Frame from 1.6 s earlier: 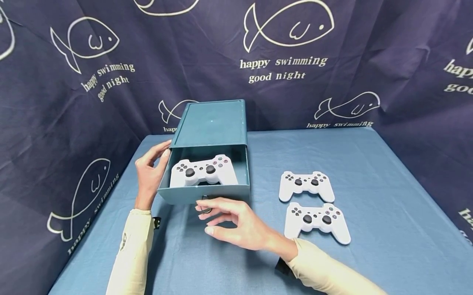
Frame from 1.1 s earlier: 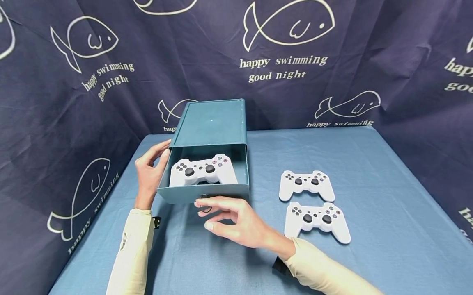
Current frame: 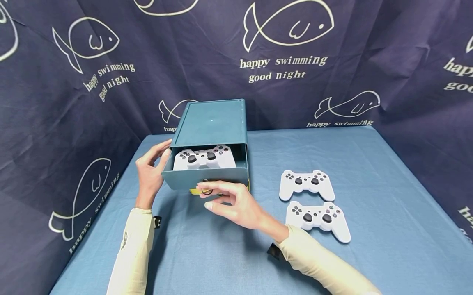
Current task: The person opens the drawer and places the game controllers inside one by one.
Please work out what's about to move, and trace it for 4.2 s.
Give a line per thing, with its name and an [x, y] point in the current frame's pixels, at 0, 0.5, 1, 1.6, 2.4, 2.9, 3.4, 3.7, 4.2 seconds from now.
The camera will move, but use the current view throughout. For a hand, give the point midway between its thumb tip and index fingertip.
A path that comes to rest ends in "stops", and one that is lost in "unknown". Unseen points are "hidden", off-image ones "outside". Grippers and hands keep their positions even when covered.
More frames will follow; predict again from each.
teal plastic drawer with ring pull: [205, 176] [207, 170] [208, 166] [209, 160] [210, 153] stops
right hand: [206, 197] [207, 190] [208, 184] [209, 175] [210, 167] [212, 170] [220, 184] [221, 187] [222, 189]

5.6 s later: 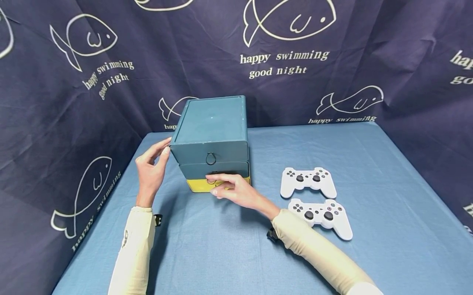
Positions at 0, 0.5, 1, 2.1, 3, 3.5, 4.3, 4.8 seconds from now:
teal plastic drawer with ring pull: [214, 170] [213, 170] [213, 171] [212, 180] [211, 187] [212, 190] [211, 193] [210, 196]
right hand: [214, 186] [214, 186] [214, 188] [213, 202] [212, 214] [212, 220] [211, 228] [210, 233]

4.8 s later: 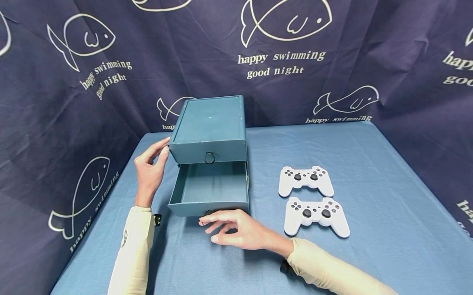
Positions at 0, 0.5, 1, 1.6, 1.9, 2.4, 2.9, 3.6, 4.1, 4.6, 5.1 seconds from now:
right hand: [209, 232] [208, 235] [209, 237] [217, 237] [226, 241] [247, 239] [276, 218] [315, 192] [332, 180] [334, 175] [334, 174]

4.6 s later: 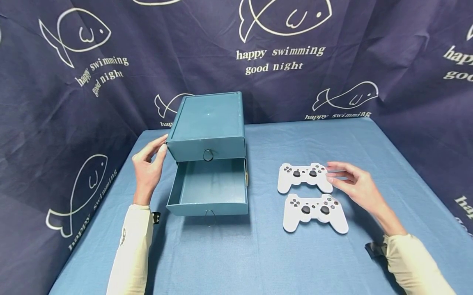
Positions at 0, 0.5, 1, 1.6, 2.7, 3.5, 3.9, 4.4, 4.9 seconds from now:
right hand: [333, 172] [333, 171] [332, 174] [326, 176] [323, 176] [325, 175] stops

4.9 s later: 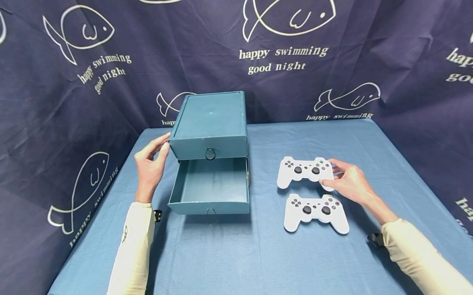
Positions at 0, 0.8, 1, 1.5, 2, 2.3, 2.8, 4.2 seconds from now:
white game controller: [307, 170] [303, 169] [301, 169] [299, 168] [294, 166] [286, 166] [270, 168] [241, 170]
right hand: [328, 172] [325, 172] [324, 171] [322, 171] [319, 168] [311, 167] [296, 167] [267, 171]

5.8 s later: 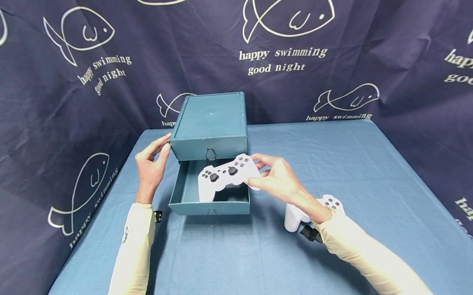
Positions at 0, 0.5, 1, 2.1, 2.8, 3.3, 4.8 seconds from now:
white game controller: [227, 173] [224, 174] [222, 176] [216, 176] [211, 177] [211, 177] [208, 185]
right hand: [252, 171] [248, 170] [243, 173] [235, 177] [229, 179] [230, 180] [236, 178]

